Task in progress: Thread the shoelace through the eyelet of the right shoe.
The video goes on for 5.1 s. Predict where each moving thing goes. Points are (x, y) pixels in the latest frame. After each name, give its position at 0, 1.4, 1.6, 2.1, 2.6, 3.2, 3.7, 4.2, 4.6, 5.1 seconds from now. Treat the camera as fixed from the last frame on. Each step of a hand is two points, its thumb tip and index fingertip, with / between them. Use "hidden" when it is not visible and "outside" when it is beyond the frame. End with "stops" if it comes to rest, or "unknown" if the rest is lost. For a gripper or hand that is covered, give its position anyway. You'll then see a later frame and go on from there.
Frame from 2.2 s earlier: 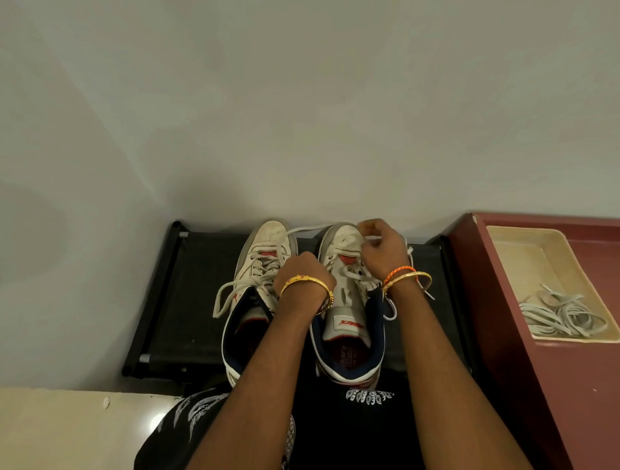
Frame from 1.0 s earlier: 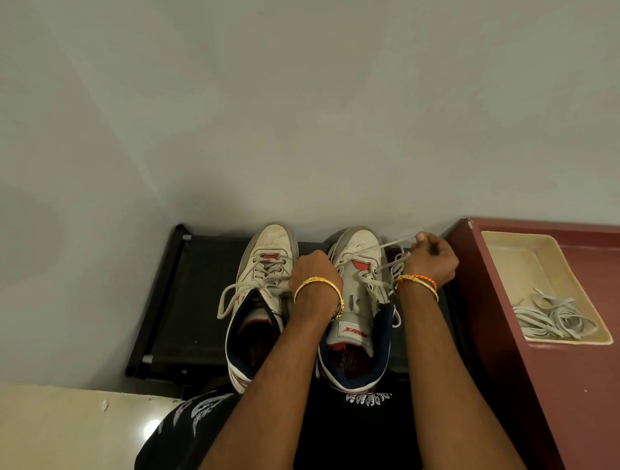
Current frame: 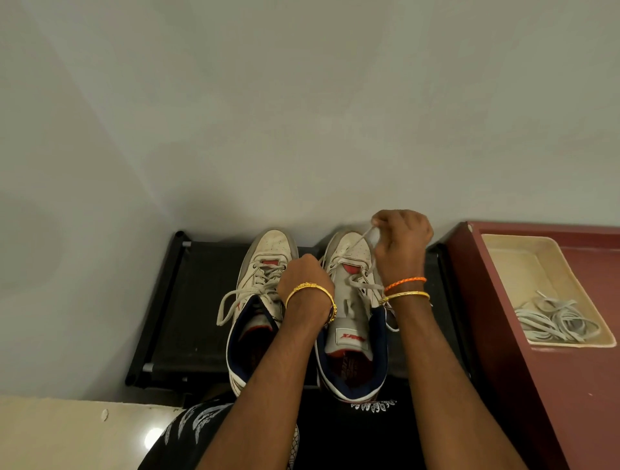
off-white shoelace: (366, 264) (361, 253) (365, 265) (398, 268) (382, 270) (398, 268) (370, 267) (399, 268) (361, 269) (372, 262)
left hand: (317, 274)/(312, 273) (315, 274)/(305, 275) (322, 278)/(312, 283) (323, 274)/(310, 278) (320, 280)/(310, 280) (322, 278)/(307, 280) (325, 277)/(313, 281) (329, 274)/(319, 277) (319, 276)/(314, 274) (331, 276)/(321, 274)
right hand: (390, 225)/(381, 219) (391, 204)/(382, 203) (376, 245)/(371, 229) (347, 249)/(338, 249) (422, 237)/(421, 230) (332, 259)/(330, 259) (390, 235)/(392, 231) (336, 259)/(329, 251) (376, 229)/(371, 227) (400, 225)/(401, 224)

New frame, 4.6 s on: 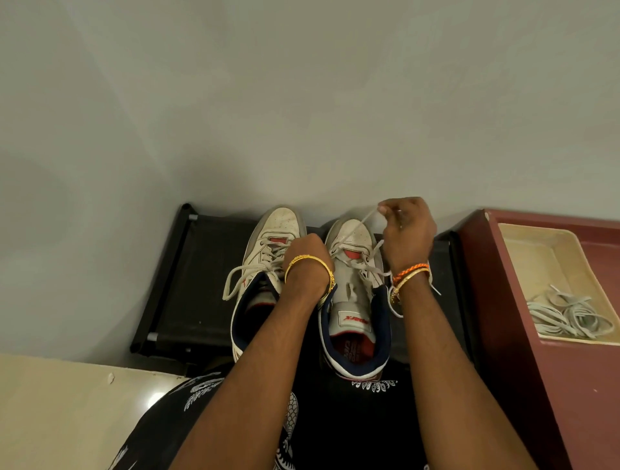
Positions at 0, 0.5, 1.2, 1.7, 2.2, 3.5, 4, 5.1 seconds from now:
off-white shoelace: (370, 252) (383, 245) (380, 245) (411, 253) (402, 257) (357, 254) (359, 255) (397, 255)
left hand: (327, 257)/(321, 255) (339, 257)/(329, 254) (334, 260)/(325, 256) (346, 257)/(350, 239) (356, 241)/(350, 239) (279, 220)/(231, 194) (331, 272)/(313, 259) (320, 256)/(325, 261)
right hand: (389, 212)/(384, 209) (415, 209)/(417, 207) (425, 186)/(428, 187) (346, 270)/(364, 255) (360, 280)/(377, 273) (371, 262)/(357, 250) (387, 258)/(380, 255) (470, 257)/(464, 246)

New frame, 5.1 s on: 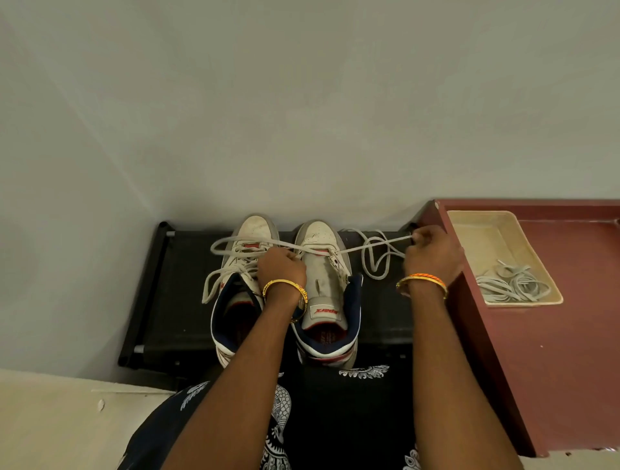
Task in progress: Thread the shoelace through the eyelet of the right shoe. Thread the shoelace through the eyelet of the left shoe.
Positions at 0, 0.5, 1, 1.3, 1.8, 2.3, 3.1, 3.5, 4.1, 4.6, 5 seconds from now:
off-white shoelace: (360, 248) (350, 243) (369, 249) (384, 248) (375, 253) (394, 256) (396, 255) (393, 250) (387, 252) (375, 257) (405, 192)
left hand: (290, 256)/(296, 260) (297, 265)/(298, 256) (292, 264)/(295, 251) (293, 264)/(296, 252) (291, 264)/(293, 253) (291, 263)/(294, 253) (291, 264)/(295, 253) (291, 264)/(293, 256) (322, 241)/(322, 225) (338, 243)/(336, 220) (429, 214)/(420, 169)
right hand: (422, 242)/(417, 233) (336, 253)/(335, 249) (417, 248)/(416, 239) (335, 251)/(336, 248) (427, 252)/(424, 245) (336, 253)/(340, 258) (337, 242)/(344, 244) (363, 242)/(362, 244) (414, 221)/(408, 215) (382, 258)/(381, 252) (431, 170)/(415, 166)

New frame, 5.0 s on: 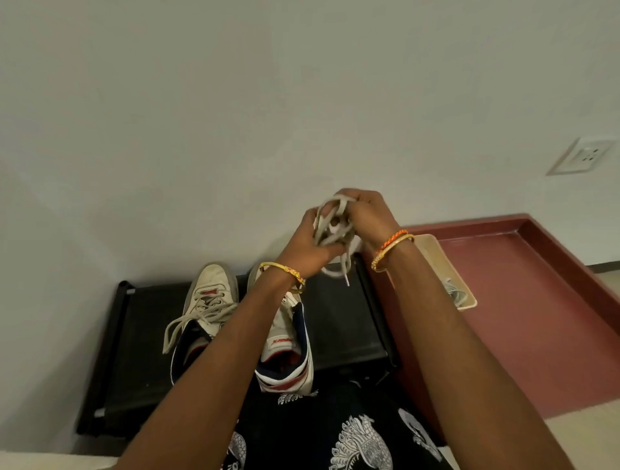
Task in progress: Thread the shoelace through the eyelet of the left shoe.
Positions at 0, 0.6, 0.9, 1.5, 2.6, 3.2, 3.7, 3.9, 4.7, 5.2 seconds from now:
white sneaker with navy lining: (283, 328) (283, 328) (283, 328) (283, 328) (265, 344) (267, 344) (198, 380) stops
white sneaker with navy lining: (201, 320) (201, 320) (201, 320) (201, 320) (206, 340) (212, 337) (225, 332) stops
off-white shoelace: (334, 231) (406, 292) (474, 309) (500, 331) stops
off-white shoelace: (201, 313) (201, 313) (201, 313) (201, 313) (201, 313) (201, 313) (216, 315) (216, 317) (233, 299) (230, 310)
left hand: (347, 248)/(336, 213) (403, 290)/(411, 288) (459, 292)/(452, 291) (408, 346)/(397, 334) (183, 349)/(145, 330) (194, 358)/(176, 330) (214, 359)/(175, 322) (221, 356)/(179, 315) (220, 349)/(181, 323) (226, 344)/(179, 310)
right hand: (340, 215)/(323, 215) (409, 285)/(404, 263) (487, 304)/(486, 314) (531, 332)/(527, 321) (293, 334)/(303, 329) (327, 319)/(335, 317) (237, 326)/(227, 317) (240, 313)/(236, 310) (300, 250)/(300, 246) (224, 325)/(237, 319)

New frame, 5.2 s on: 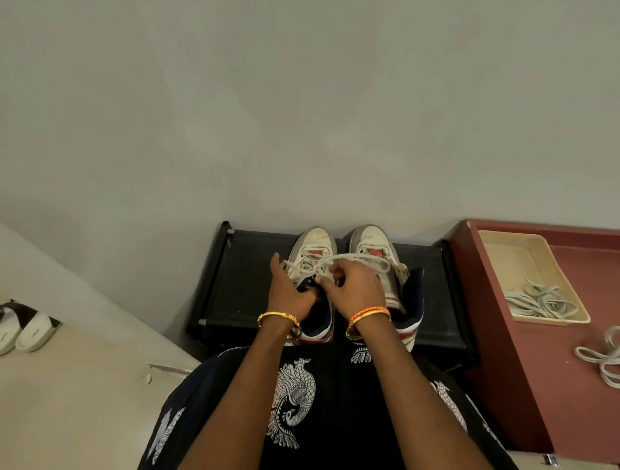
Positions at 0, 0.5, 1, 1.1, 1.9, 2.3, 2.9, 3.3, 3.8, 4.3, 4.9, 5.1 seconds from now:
off-white shoelace: (325, 263) (373, 232) (320, 268) (318, 270) (324, 259) (322, 268) (297, 235) (289, 252) (325, 269) (317, 264) (311, 258) (313, 260)
left hand: (315, 293)/(278, 253) (305, 297)/(276, 262) (314, 281)/(312, 264) (312, 280)/(313, 267) (286, 228)/(299, 235) (318, 270)/(316, 275) (242, 142)/(262, 154) (216, 182)/(203, 171) (305, 271)/(267, 250) (311, 278)/(313, 265) (320, 276)/(318, 279) (312, 270)/(310, 273)
right hand: (319, 274)/(329, 272) (491, 167)/(493, 169) (328, 278)/(323, 260) (330, 271)/(325, 264) (345, 270)/(344, 257) (325, 277)/(326, 266) (328, 256)/(334, 269) (391, 196)/(395, 195) (354, 247)/(350, 194) (340, 242)/(349, 206) (327, 284)/(332, 287) (325, 285)/(331, 289)

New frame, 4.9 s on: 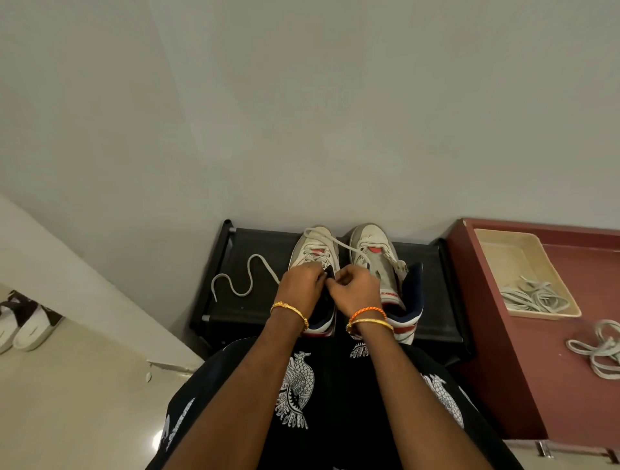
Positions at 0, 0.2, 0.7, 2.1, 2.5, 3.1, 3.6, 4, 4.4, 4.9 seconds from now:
off-white shoelace: (314, 254) (316, 256) (317, 256) (316, 259) (292, 273) (313, 267) (276, 273) (246, 285) (254, 283) (297, 268)
left hand: (323, 271)/(320, 274) (315, 266)/(312, 269) (325, 283)/(323, 268) (320, 274)/(314, 267) (226, 279)/(229, 279) (316, 283)/(316, 274) (226, 269)/(220, 271) (308, 289)/(291, 270) (306, 272)/(299, 277) (302, 274)/(297, 280)
right hand: (329, 279)/(334, 282) (328, 280)/(333, 283) (329, 281)/(334, 284) (329, 280)/(335, 292) (331, 282)/(335, 294) (326, 280)/(334, 294) (329, 282)/(334, 292) (327, 285)/(325, 267) (312, 280)/(317, 278) (338, 255)/(333, 256)

